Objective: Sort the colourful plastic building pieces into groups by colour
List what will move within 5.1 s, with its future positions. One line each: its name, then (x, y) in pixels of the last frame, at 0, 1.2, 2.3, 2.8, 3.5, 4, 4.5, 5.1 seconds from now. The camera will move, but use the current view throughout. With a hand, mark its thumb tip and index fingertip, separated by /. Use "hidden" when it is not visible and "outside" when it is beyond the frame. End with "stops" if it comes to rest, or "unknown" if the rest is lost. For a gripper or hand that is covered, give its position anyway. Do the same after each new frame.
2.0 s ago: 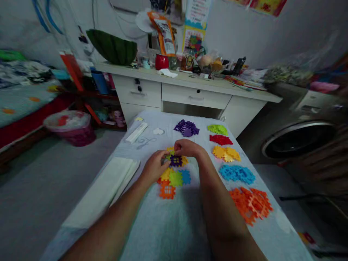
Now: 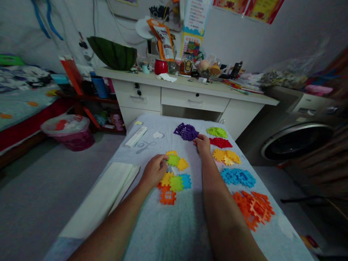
lime green square piece: (173, 161) (175, 153) (201, 128) hidden hidden hidden hidden hidden
solid yellow square piece: (183, 165) (183, 165) (183, 165) (183, 165) (183, 165) (182, 165) (190, 156) (219, 153)
right hand: (196, 139)/(197, 135) (180, 154)/(177, 154) (204, 129)/(204, 127) unknown

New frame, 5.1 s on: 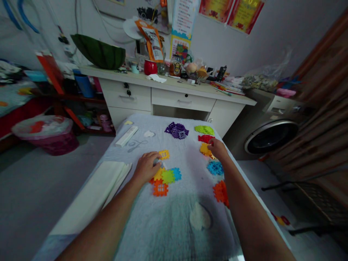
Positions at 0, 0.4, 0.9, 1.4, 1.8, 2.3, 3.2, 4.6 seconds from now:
yellow open-frame piece: (164, 154) (164, 154) (164, 154) (164, 154) (168, 159) (185, 152) (201, 150) hidden
lime green square piece: (168, 176) (168, 176) (168, 176) (168, 176) (168, 176) (168, 176) (168, 176) (172, 164)
right hand: (210, 147)/(208, 144) (211, 148)/(208, 144) (178, 163)/(175, 157) (169, 164)/(167, 159) (175, 162)/(172, 162) (192, 152)/(189, 152) (206, 152)/(203, 148) (177, 165)/(173, 166)

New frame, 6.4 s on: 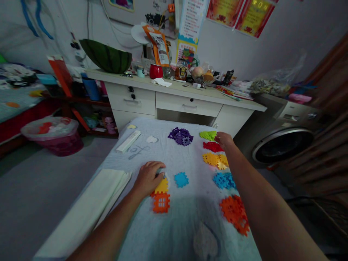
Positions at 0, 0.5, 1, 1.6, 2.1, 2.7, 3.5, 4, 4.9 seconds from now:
blue square piece: (181, 179) (181, 178) (184, 169) (223, 173) hidden hidden hidden hidden hidden
orange window piece: (162, 202) (162, 202) (162, 202) (162, 202) (162, 202) (163, 202) (175, 185) (180, 176) (215, 187)
solid yellow square piece: (162, 186) (162, 186) (162, 186) (162, 186) (162, 186) (162, 186) (163, 182) (164, 181) (171, 184)
orange lattice piece: (153, 194) (153, 194) (153, 194) (153, 194) (153, 194) (153, 194) (159, 195) (159, 189) (164, 187)
left hand: (162, 173)/(166, 168) (162, 173)/(166, 168) (163, 173)/(165, 168) (162, 173)/(166, 169) (162, 172)/(165, 168) (158, 170)/(161, 165) (166, 179)/(170, 173) (168, 191)/(169, 174) (172, 192)/(173, 179)
right hand: (215, 134)/(218, 133) (183, 181)/(181, 172) (186, 177)/(184, 175) (227, 177)/(223, 174) (212, 177)/(210, 171) (156, 216)/(160, 191) (178, 180)/(176, 188) (183, 179)/(182, 170) (219, 186)/(217, 181)

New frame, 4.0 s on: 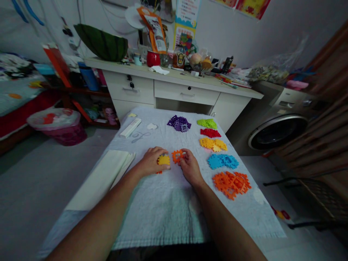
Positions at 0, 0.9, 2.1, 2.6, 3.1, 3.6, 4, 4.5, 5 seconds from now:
orange window piece: (178, 156) (209, 164) hidden hidden hidden hidden hidden hidden hidden
solid yellow square piece: (164, 160) (170, 162) (171, 162) (174, 160) (211, 142) (217, 142) hidden hidden hidden
orange lattice piece: (159, 166) (164, 164) (164, 163) (165, 160) (165, 155) (164, 153) (164, 154) (162, 154) (175, 150)
left hand: (168, 167)/(168, 154) (171, 169)/(172, 159) (168, 169)/(172, 153) (164, 166)/(171, 151) (166, 159)/(167, 151) (165, 158)/(166, 150) (164, 158)/(164, 148) (164, 157)/(165, 146) (161, 156)/(163, 145)
right hand: (180, 158)/(180, 151) (212, 162)/(210, 159) (179, 168)/(176, 159) (174, 167)/(175, 157) (210, 145)/(208, 138) (217, 144)/(216, 140) (187, 148)/(186, 142) (169, 158)/(164, 153) (178, 151)/(175, 145)

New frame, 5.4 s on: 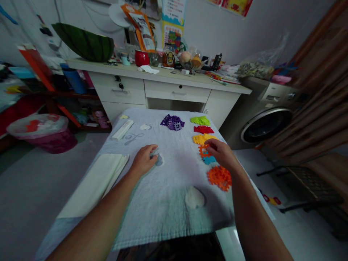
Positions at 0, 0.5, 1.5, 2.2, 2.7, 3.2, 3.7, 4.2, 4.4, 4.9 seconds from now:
orange lattice piece: (204, 151) (226, 168) hidden hidden hidden hidden hidden hidden hidden hidden
pile of orange pieces: (220, 178) (220, 178) (220, 178) (220, 178) (220, 178) (220, 178) (226, 179) (217, 178) (211, 177) (176, 146)
left hand: (156, 156)/(158, 148) (156, 155)/(158, 149) (152, 154)/(154, 148) (154, 158)/(157, 150) (154, 161)/(158, 152) (179, 175)/(178, 159) (216, 198)/(217, 169) (215, 190)/(214, 163) (208, 185)/(209, 159) (176, 154)/(171, 139)
right hand: (207, 148)/(204, 145) (227, 165)/(224, 163) (168, 151)/(167, 145) (168, 147)/(168, 144) (171, 152)/(170, 147) (233, 156)/(233, 153) (229, 167)/(227, 164) (218, 166)/(214, 163) (212, 163)/(207, 161) (183, 134)/(179, 135)

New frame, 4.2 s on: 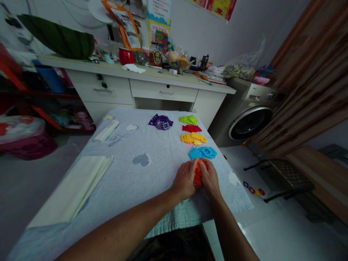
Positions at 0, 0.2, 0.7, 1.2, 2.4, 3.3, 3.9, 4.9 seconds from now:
pile of orange pieces: (198, 173) (193, 173) (160, 146) (156, 148) (145, 142) stops
pile of blue pieces: (203, 153) (203, 153) (203, 153) (198, 153) (155, 144) (151, 144) stops
pile of yellow pieces: (194, 138) (194, 138) (194, 138) (194, 138) (194, 138) (184, 139) (168, 138) (158, 146)
left hand: (200, 185)/(199, 160) (193, 181)/(193, 156) (162, 153)/(157, 138) (157, 156)/(153, 142) (144, 146)/(143, 139) (153, 152)/(151, 149) (148, 153)/(149, 145) (152, 153)/(150, 146)
right hand: (202, 162)/(199, 160) (196, 160)/(193, 158) (167, 133)/(164, 134) (204, 145)/(210, 142) (163, 138)/(165, 132) (183, 138)/(188, 133) (173, 144)/(173, 136) (163, 143)/(165, 135)

